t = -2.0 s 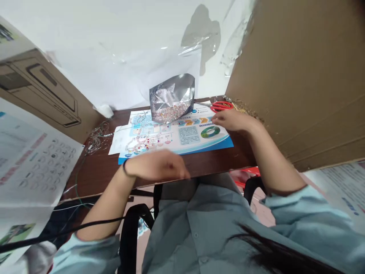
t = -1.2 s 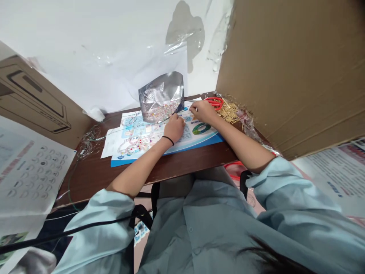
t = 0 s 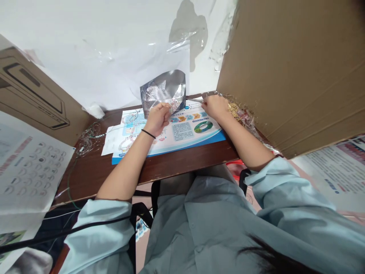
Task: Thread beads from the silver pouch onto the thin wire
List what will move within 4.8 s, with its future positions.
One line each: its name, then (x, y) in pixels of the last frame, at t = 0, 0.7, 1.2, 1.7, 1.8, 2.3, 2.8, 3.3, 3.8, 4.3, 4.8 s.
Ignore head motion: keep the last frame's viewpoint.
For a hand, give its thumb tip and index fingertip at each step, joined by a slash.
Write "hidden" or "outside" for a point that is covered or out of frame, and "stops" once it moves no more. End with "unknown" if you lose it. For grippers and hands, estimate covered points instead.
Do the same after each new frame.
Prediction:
thin beading wire: (187, 107) (181, 114) (177, 117) stops
left hand: (172, 110)/(170, 109) (178, 120)/(176, 117) (183, 120)/(178, 118) (183, 120)/(177, 118) (181, 122)/(177, 118) (172, 116)/(170, 111) (177, 122)/(175, 123) (157, 112)/(159, 115) (157, 117)/(160, 117) (164, 117)/(167, 120) (172, 119)/(171, 118)
right hand: (200, 104)/(201, 103) (190, 114)/(186, 116) (174, 117)/(171, 109) (176, 120)/(175, 119) (177, 122)/(175, 121) (179, 119)/(178, 121) stops

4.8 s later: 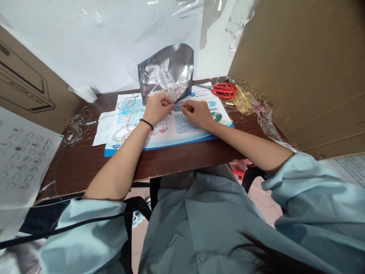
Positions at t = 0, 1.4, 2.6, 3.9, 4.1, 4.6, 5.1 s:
left hand: (174, 107)/(174, 106) (180, 103)/(181, 109) (179, 106)/(180, 105) stops

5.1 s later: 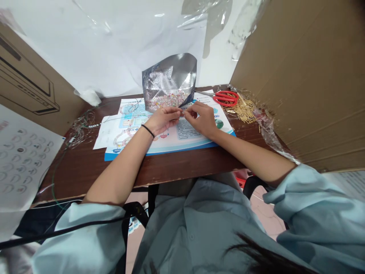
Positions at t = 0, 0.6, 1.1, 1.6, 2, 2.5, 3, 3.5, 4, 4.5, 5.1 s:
left hand: (182, 114)/(181, 112) (182, 114)/(179, 113) (182, 113)/(179, 112) (182, 112)/(179, 112) (181, 113)/(179, 112) (182, 113)/(179, 113) (183, 111)/(181, 112) (182, 111)/(179, 115) (164, 96)/(163, 103) (153, 94)/(151, 99) (186, 107)/(182, 114)
right hand: (186, 112)/(187, 118) (185, 113)/(186, 119) (185, 113)/(185, 118) (184, 112)/(184, 117) (184, 112)/(184, 118) (184, 112)/(184, 118) (183, 112)/(183, 117) (181, 114)/(183, 116) (187, 110)/(185, 111) (197, 107)/(196, 110) (185, 112)/(184, 110)

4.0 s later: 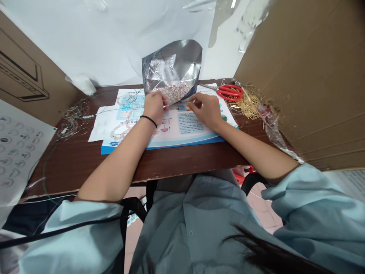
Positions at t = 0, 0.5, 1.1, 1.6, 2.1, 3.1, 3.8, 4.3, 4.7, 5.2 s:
left hand: (166, 87)/(164, 94) (154, 84)/(152, 89) (189, 99)/(184, 106) (166, 95)/(169, 100) (168, 100)/(169, 101) (184, 105)/(183, 105) (187, 106)/(184, 105) (184, 105)/(184, 105) (183, 108)/(181, 105) (183, 107)/(180, 106)
right hand: (189, 103)/(188, 104) (200, 101)/(199, 104) (188, 105)/(186, 103) (191, 107)/(188, 109) (190, 107)/(188, 110) (189, 104)/(189, 108) (187, 107)/(186, 110) (187, 102)/(187, 106) (188, 105)/(187, 108) (186, 108)/(187, 111)

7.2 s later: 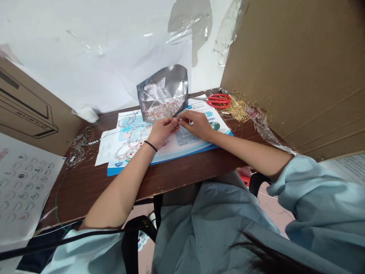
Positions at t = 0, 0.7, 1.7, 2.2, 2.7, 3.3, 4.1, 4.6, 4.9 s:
thin beading wire: (179, 120) (178, 121) (189, 125) (176, 124) (178, 120) (179, 117) (180, 120) stops
left hand: (180, 118)/(179, 123) (173, 114)/(173, 121) (189, 144)/(177, 148) (176, 121)/(175, 127) (162, 114)/(165, 116) (166, 107)/(168, 109) (177, 122)/(177, 121) stops
right hand: (180, 121)/(178, 122) (181, 120)/(182, 121) (194, 110)/(194, 110) (175, 126)/(176, 122) (183, 121)/(183, 123) (183, 117)/(184, 120) (181, 121)/(183, 124) stops

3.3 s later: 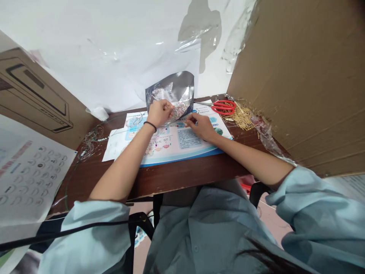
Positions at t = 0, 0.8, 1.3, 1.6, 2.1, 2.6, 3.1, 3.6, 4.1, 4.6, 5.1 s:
thin beading wire: (183, 121) (184, 124) (183, 124) (183, 125) (182, 125) (183, 126) (181, 126) (182, 125) (182, 125) (182, 119) (190, 122)
left hand: (172, 110)/(173, 112) (181, 125)/(181, 124) (180, 127)/(182, 124) (181, 127)/(182, 125) (182, 128)/(182, 125) (182, 128)/(182, 125) (183, 125)/(182, 127) (181, 124)/(182, 128) (182, 124)/(180, 131) (170, 111)/(167, 119) (178, 130)/(171, 136)
right hand: (187, 121)/(188, 123) (185, 125)/(187, 128) (184, 126)/(185, 129) (184, 126)/(186, 129) (184, 127)/(186, 130) (184, 127)/(186, 130) (182, 127)/(183, 128) (183, 126)/(182, 127) (183, 127)/(182, 128) (190, 120)/(191, 120) (204, 114)/(202, 113)

